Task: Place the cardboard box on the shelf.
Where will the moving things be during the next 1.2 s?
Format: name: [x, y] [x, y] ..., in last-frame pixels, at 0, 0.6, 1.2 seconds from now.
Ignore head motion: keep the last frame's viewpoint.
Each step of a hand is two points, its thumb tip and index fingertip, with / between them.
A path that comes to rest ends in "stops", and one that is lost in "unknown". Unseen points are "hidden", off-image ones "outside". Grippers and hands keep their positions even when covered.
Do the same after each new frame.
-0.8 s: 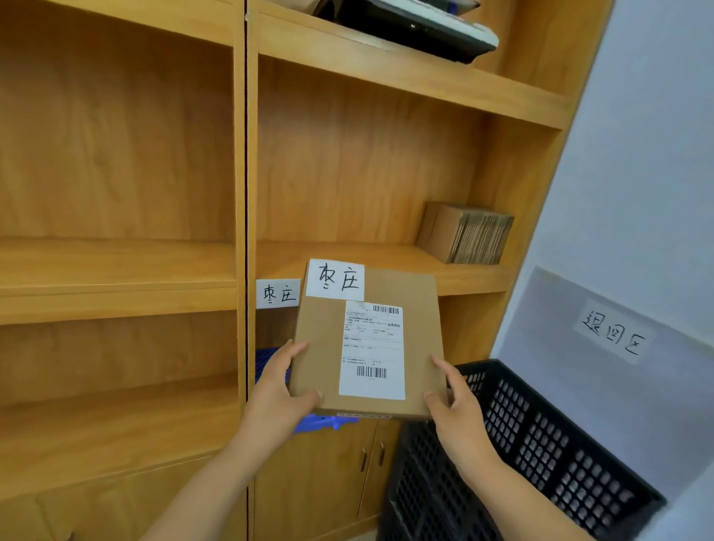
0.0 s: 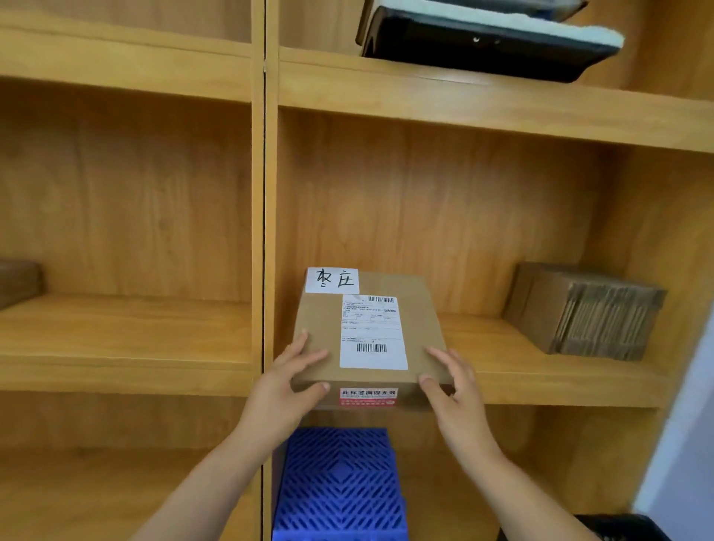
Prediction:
brown cardboard box with white labels: [369, 337] [376, 324] [369, 315]
left hand: [327, 386]/[330, 348] [332, 345]/[340, 310] [322, 346]/[337, 293]
right hand: [420, 375]/[420, 347] [423, 353]/[419, 319] [412, 340]/[409, 307]

